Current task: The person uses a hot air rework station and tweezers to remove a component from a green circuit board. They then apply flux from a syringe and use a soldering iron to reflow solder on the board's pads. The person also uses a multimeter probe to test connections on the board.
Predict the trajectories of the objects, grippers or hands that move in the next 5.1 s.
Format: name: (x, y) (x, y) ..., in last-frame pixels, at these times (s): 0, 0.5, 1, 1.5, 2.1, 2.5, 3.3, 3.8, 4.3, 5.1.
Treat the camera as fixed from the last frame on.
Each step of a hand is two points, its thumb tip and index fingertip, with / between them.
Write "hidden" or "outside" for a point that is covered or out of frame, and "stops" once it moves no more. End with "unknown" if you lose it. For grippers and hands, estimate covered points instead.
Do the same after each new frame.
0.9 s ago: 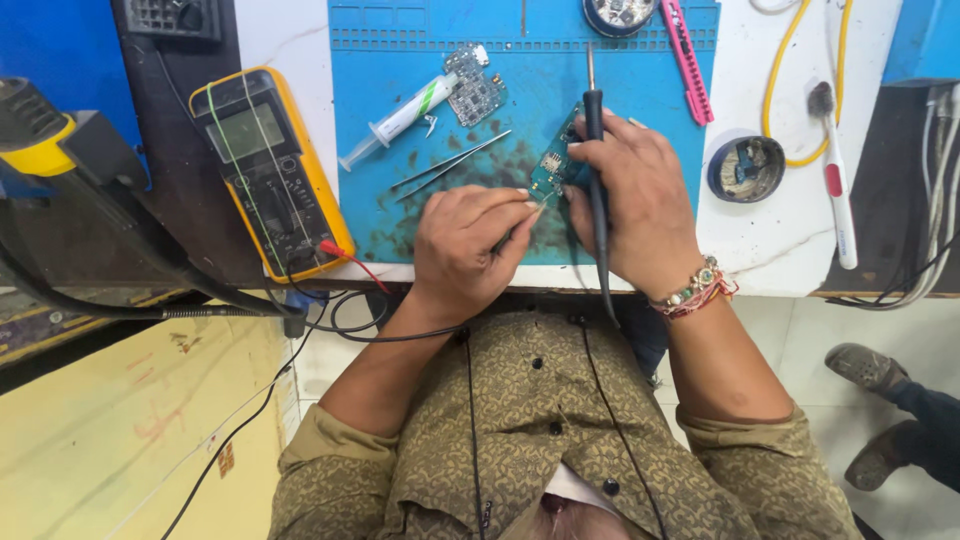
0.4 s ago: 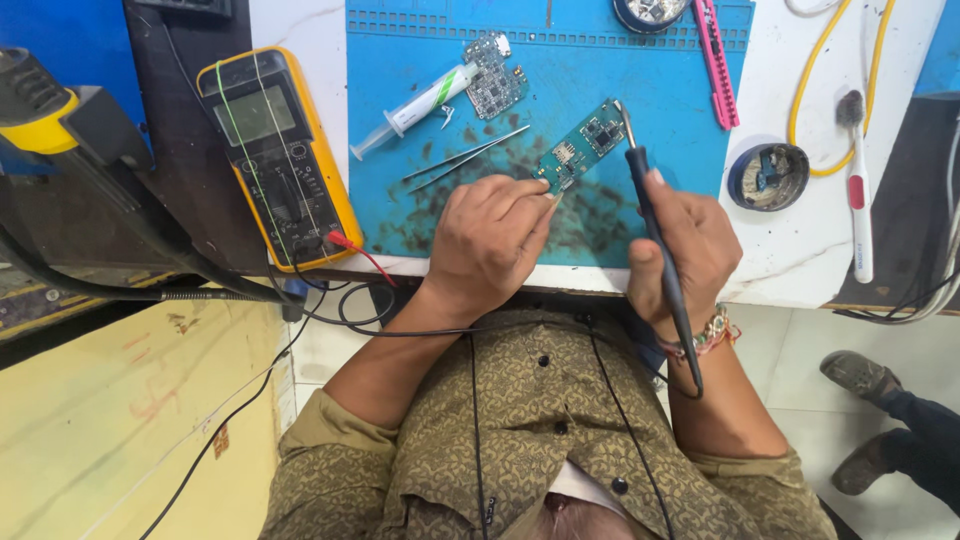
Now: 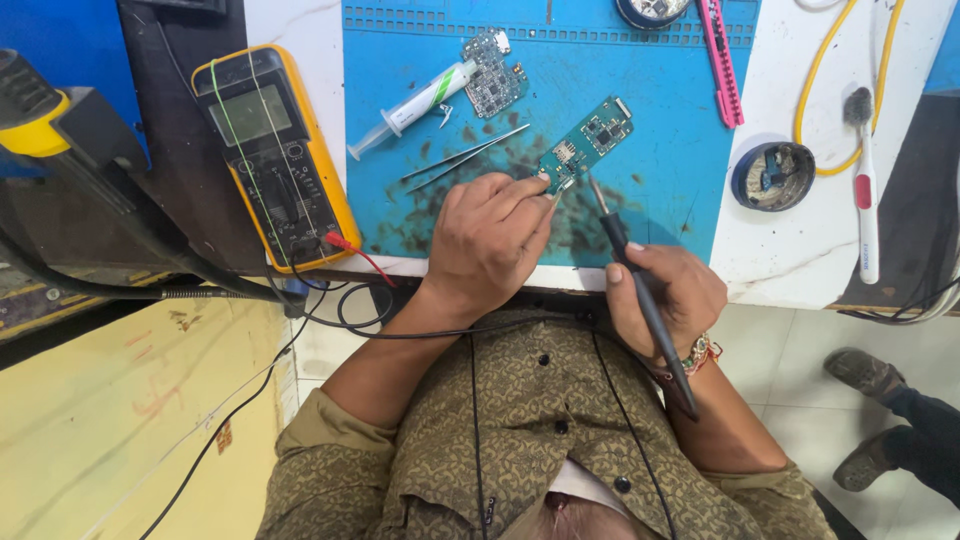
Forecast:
right hand: (617, 260)/(638, 247) (602, 263)/(620, 259) stops

